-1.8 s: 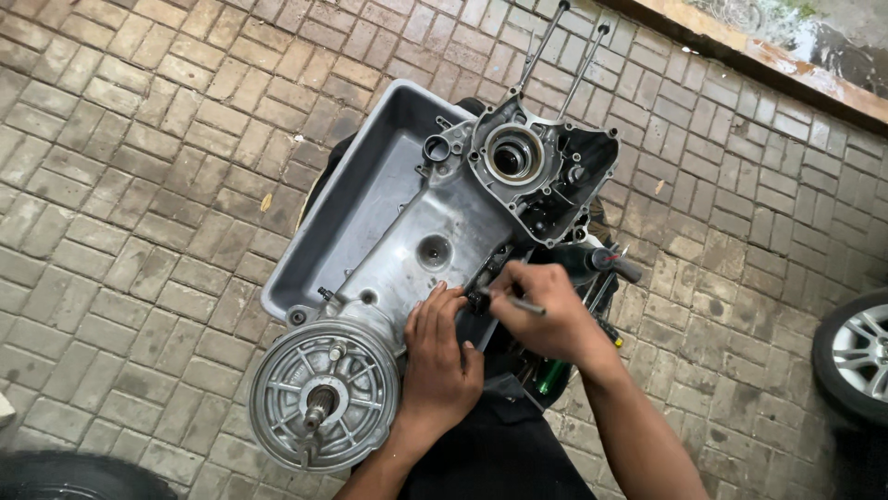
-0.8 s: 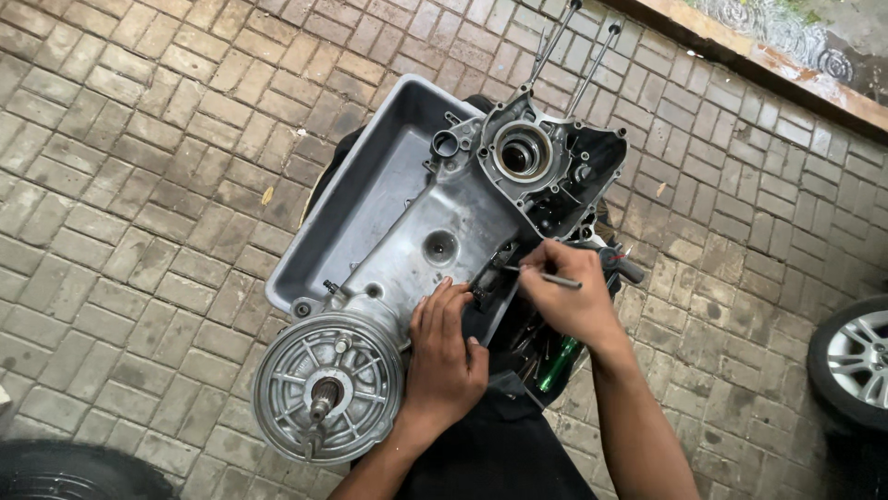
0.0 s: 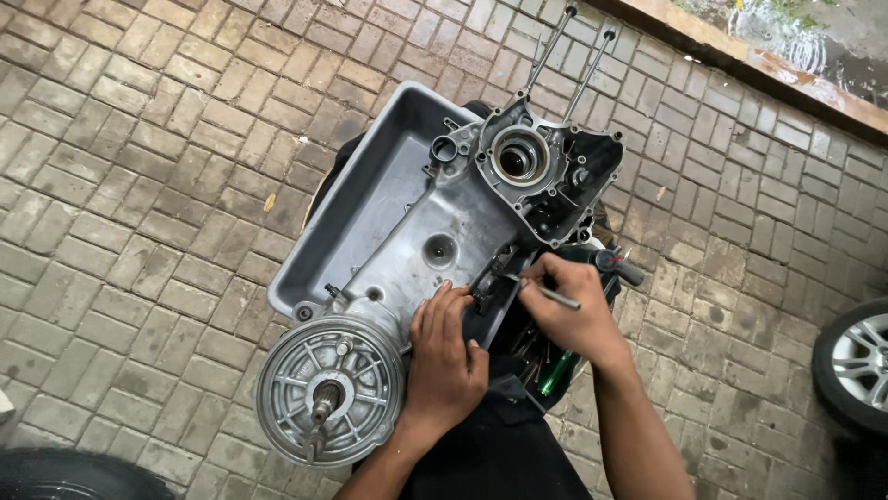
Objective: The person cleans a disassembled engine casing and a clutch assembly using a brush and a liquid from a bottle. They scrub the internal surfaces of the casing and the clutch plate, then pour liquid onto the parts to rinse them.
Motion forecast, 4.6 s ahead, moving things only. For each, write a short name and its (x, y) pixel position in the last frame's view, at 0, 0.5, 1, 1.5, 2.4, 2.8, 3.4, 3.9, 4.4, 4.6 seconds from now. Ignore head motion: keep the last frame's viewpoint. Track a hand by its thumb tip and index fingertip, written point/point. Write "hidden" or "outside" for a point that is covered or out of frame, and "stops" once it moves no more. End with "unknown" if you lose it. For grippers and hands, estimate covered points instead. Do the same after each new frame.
thin gray-handled brush: (538, 289) (546, 300) (540, 294) (536, 314) (552, 294) (556, 300) (543, 292) (543, 297) stops
right hand: (524, 285)/(523, 292) (532, 293)/(530, 295) (525, 283)/(522, 285) (524, 310)/(521, 313) (540, 276)/(525, 285) (540, 292)/(528, 309) (529, 282)/(516, 296) (529, 284)/(516, 296) (523, 294)/(520, 306) (529, 289)/(518, 298)

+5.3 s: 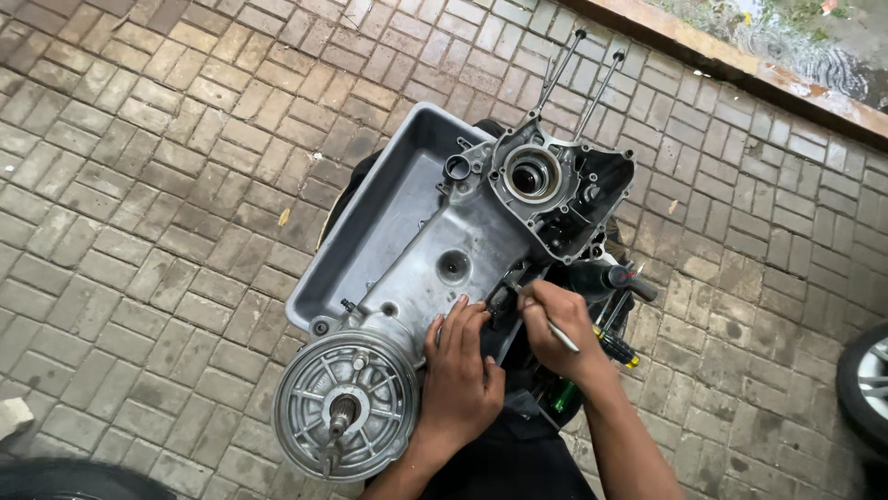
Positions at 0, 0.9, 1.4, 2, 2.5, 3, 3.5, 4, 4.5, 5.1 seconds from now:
thin gray-handled brush: (545, 319) (547, 323) (554, 316) (551, 319) (552, 368) hidden hidden hidden hidden hidden
dark green plastic bottle with red nozzle: (592, 279) (592, 279) (592, 279) (592, 279) (592, 279) (592, 279) (626, 319) (613, 328) (653, 301) (654, 274)
left hand: (489, 359)/(491, 315) (489, 361)/(491, 315) (490, 360)/(492, 315) (490, 361)/(493, 316) (499, 361)/(503, 308) (513, 355)/(514, 308) (511, 335)/(510, 303) (507, 333)/(510, 303) (509, 339)/(510, 305) (510, 343)/(510, 305)
right hand: (536, 306)/(528, 315) (533, 308)/(521, 315) (542, 305)/(527, 315) (534, 305)/(521, 318) (534, 361)/(533, 372) (590, 308)/(631, 267) (619, 356)/(615, 285) (617, 356)/(597, 287) (642, 318)/(610, 262) (598, 296)/(582, 269)

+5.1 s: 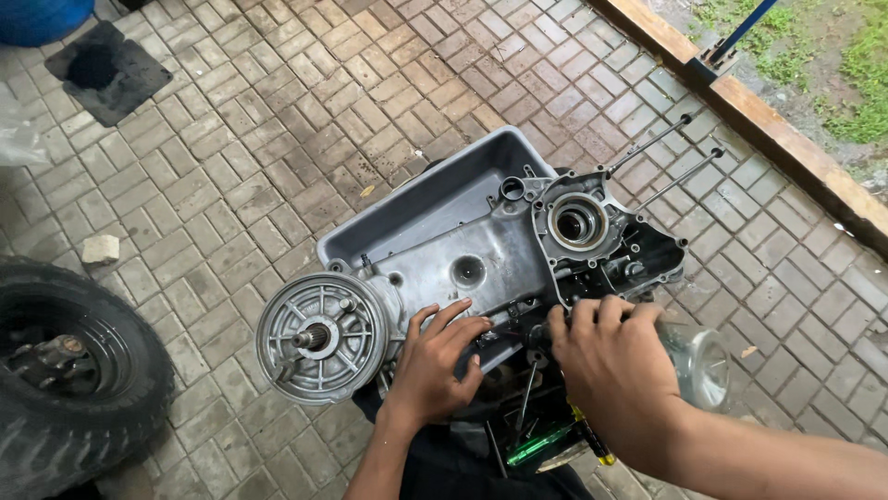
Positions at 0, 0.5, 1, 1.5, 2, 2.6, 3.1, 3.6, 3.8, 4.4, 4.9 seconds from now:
dark green plastic bottle with red nozzle: (638, 357) (647, 370) (783, 374) (813, 298) (809, 289) (821, 289) (813, 280) (694, 372) (663, 382) (601, 337) (594, 356)
left hand: (474, 358)/(490, 324) (463, 355)/(495, 327) (504, 332)/(511, 305) (525, 298)/(521, 270) (528, 295)/(520, 268) (528, 297)/(522, 269) (529, 299)/(520, 272) (527, 306)/(520, 276) (526, 307)/(518, 277) (510, 296)/(515, 285) (513, 322)/(519, 316)
right hand: (573, 352)/(570, 321) (599, 370)/(581, 313) (736, 378)/(725, 310) (710, 269)/(734, 264) (706, 253)/(739, 240) (727, 260)/(716, 231) (765, 265)/(741, 217) (676, 417)/(679, 333) (638, 420)/(660, 353) (568, 333)/(622, 319) (561, 358)/(618, 339)

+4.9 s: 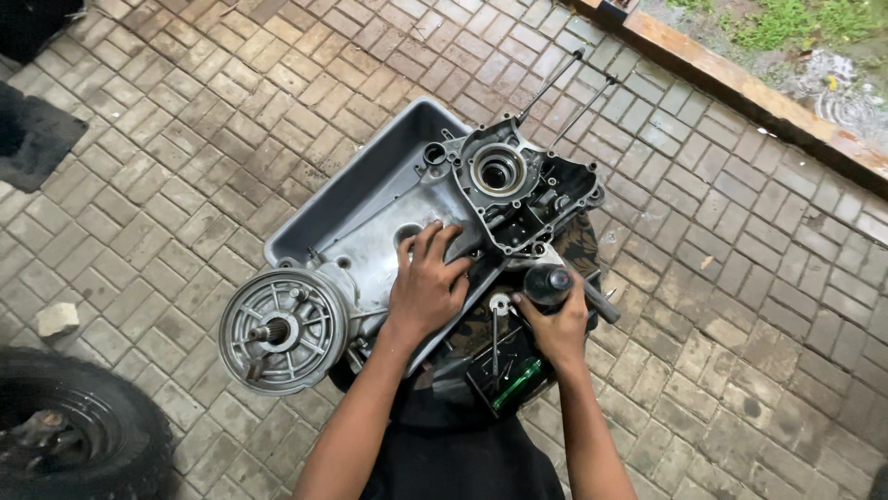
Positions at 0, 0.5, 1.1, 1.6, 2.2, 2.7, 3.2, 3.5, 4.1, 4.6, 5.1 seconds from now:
thin gray-handled brush: hidden (528, 366) (638, 285) (515, 164) (528, 172) (528, 175) (525, 174) (525, 163) (514, 156) (517, 150) (516, 158)
left hand: (462, 272)/(467, 265) (475, 272)/(469, 261) (473, 227)/(469, 211) (496, 219)/(459, 171) (493, 215)/(456, 167) stops
right hand: (516, 296)/(562, 267) (518, 358)/(522, 354) (604, 287)/(619, 288) (495, 180)/(494, 172) (500, 183)/(503, 183) (506, 190)/(511, 187) (505, 191)/(509, 190) (506, 184)/(509, 184) (496, 171)/(505, 168) (494, 163)/(503, 161) (497, 174)/(506, 172)

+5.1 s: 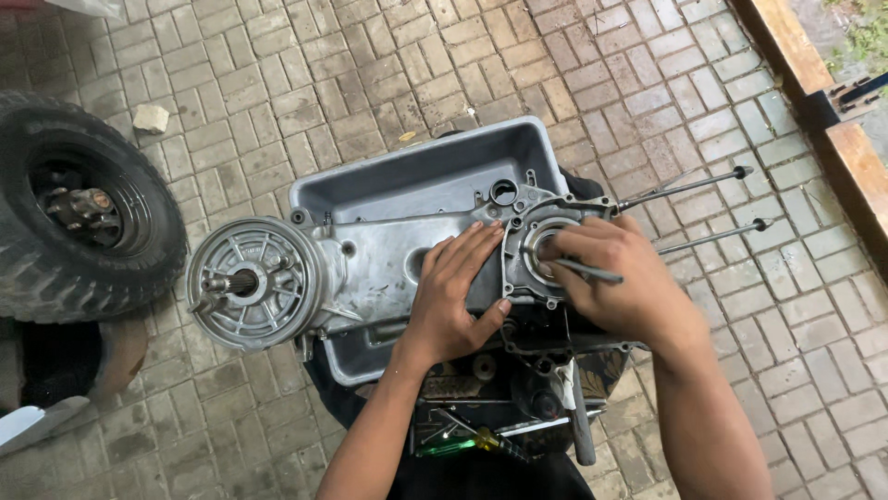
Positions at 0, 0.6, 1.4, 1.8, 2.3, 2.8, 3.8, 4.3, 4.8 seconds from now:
thin gray-handled brush: (576, 267) (573, 267) (576, 283) (579, 278) (566, 288) (555, 291) (576, 271) (569, 281) (563, 274)
right hand: (545, 271)/(556, 275) (539, 270)/(551, 277) (531, 293)/(546, 295) (533, 274)/(545, 278) (534, 281)/(542, 286) (519, 282)/(520, 288) (537, 266)/(536, 266) (529, 275)/(526, 273) (525, 264)/(521, 263)

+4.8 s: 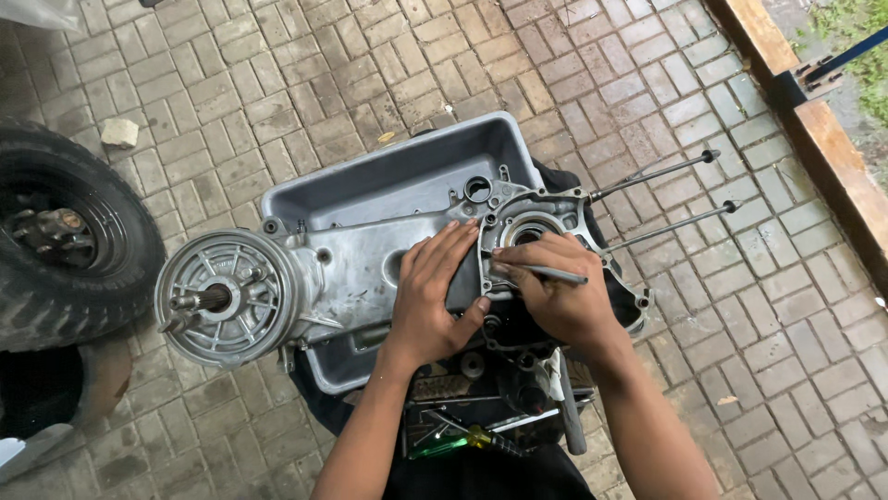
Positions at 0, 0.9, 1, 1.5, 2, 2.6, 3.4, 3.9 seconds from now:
thin gray-handled brush: (538, 269) (537, 295) (527, 298) (543, 291) (538, 292) (537, 288) (534, 288) (541, 270)
right hand: (500, 261)/(495, 260) (509, 280)/(502, 284) (499, 280)/(489, 284) (514, 275)/(505, 279) (508, 273)/(499, 274) (499, 269)/(494, 270) (501, 267)/(490, 269) (509, 277)/(503, 274)

